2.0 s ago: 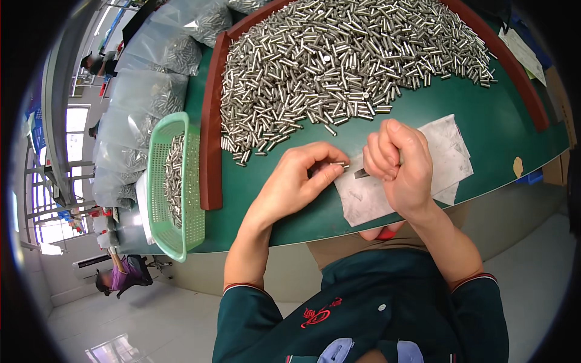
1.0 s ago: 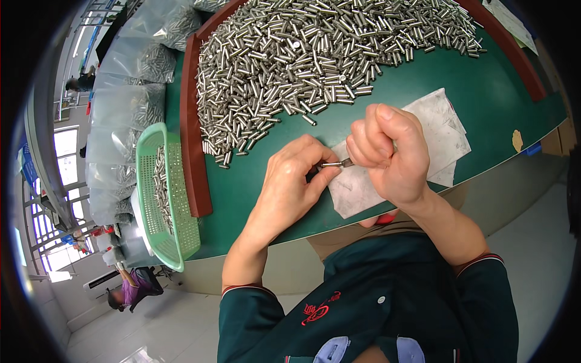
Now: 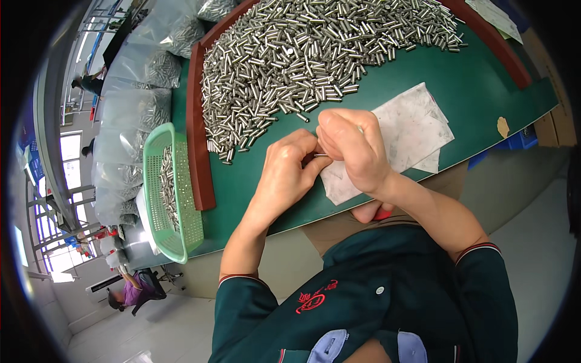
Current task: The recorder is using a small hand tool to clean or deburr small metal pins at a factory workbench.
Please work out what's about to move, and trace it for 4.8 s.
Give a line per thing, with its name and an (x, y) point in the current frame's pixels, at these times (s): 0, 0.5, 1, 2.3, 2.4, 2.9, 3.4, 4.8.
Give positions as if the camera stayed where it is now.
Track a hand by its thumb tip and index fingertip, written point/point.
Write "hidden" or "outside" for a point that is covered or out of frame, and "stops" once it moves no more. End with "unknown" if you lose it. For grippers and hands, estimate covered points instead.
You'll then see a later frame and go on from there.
small steel pin: (321, 155) (335, 151) (330, 154) (333, 153) (333, 153) (334, 153) (331, 155) hidden
left hand: (324, 159)/(320, 153) (330, 160)/(329, 151) (327, 161)/(325, 154) (327, 159)/(323, 160) (327, 159)/(323, 159) (327, 160)/(324, 159) (325, 172)/(325, 155) (311, 123)/(290, 124)
right hand: (324, 121)/(335, 149) (381, 89)/(390, 130) (374, 94)/(383, 136) (365, 96)/(375, 136) (367, 96)/(376, 137) (361, 97)/(372, 139) (341, 124)/(352, 149) unknown

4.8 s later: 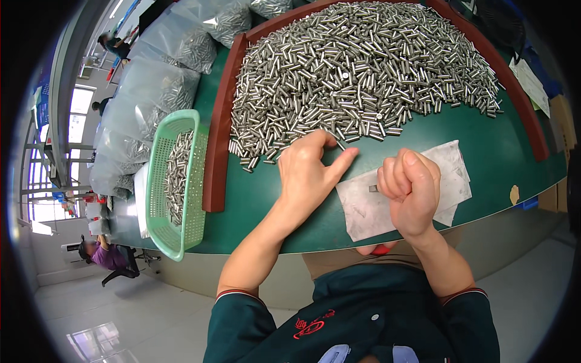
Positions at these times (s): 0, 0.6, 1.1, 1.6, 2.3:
left hand: (349, 153)/(327, 149) (329, 146)/(333, 149) (323, 141)/(335, 141) (330, 141)/(316, 149) (323, 146)/(318, 144)

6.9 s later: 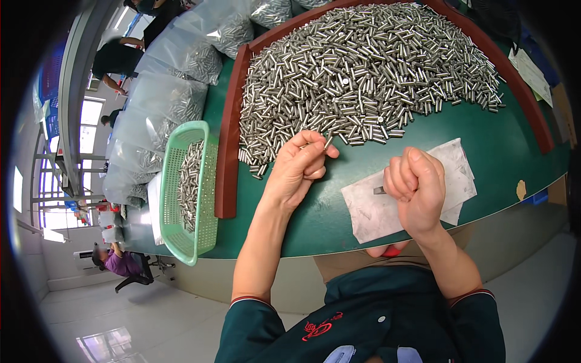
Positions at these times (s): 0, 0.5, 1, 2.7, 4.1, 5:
small steel pin: hidden hidden hidden hidden (339, 156) (329, 144)
left hand: (319, 143)/(319, 141) (331, 153)/(331, 144) (318, 148)/(331, 139) (318, 138)/(328, 140) (336, 159)/(332, 151) (323, 145)/(333, 140)

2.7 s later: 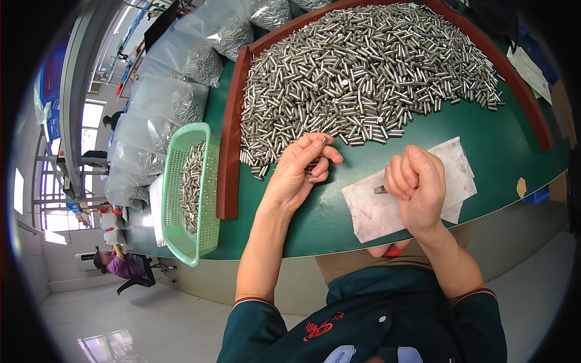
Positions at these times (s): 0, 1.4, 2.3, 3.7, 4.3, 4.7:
small steel pin: hidden (340, 156) (330, 144) (369, 194) stops
left hand: (318, 139)/(329, 141) (336, 160)/(332, 152) (323, 145)/(334, 140) (366, 198)/(358, 194) stops

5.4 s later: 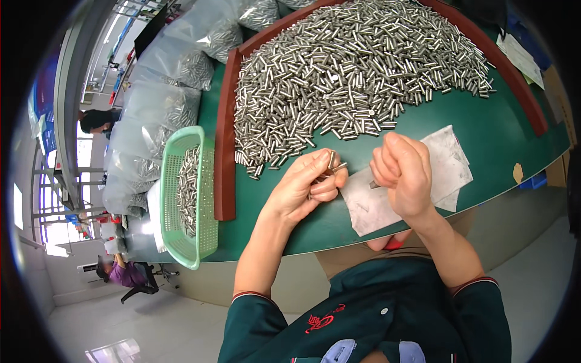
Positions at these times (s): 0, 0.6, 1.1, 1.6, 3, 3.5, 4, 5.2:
small steel pin: hidden hidden hidden hidden hidden hidden (333, 135) (362, 185)
left hand: (323, 149)/(331, 168) (166, 172)/(163, 177) (311, 146)/(297, 146) (324, 146)/(321, 143) (347, 146)/(343, 135) (343, 145)/(341, 139) (328, 138)/(332, 134) (354, 189)/(351, 188)
right hand: (388, 135)/(399, 172) (391, 136)/(402, 174) (398, 134)/(407, 169) (402, 134)/(411, 169) (398, 135)/(405, 172) (397, 136)/(407, 172) unknown

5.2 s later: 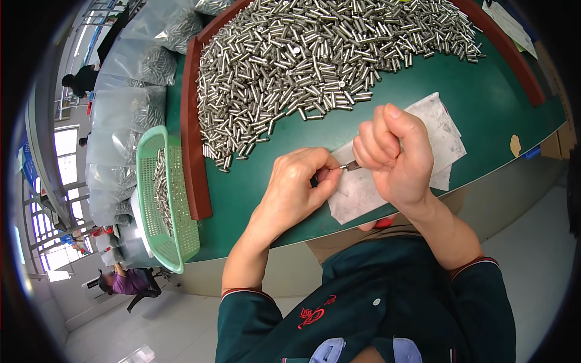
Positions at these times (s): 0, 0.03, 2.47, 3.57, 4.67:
left hand: (332, 172)/(329, 171) (332, 172)/(328, 171) (297, 131)/(292, 128) (329, 127)/(298, 138) (300, 123)/(304, 116)

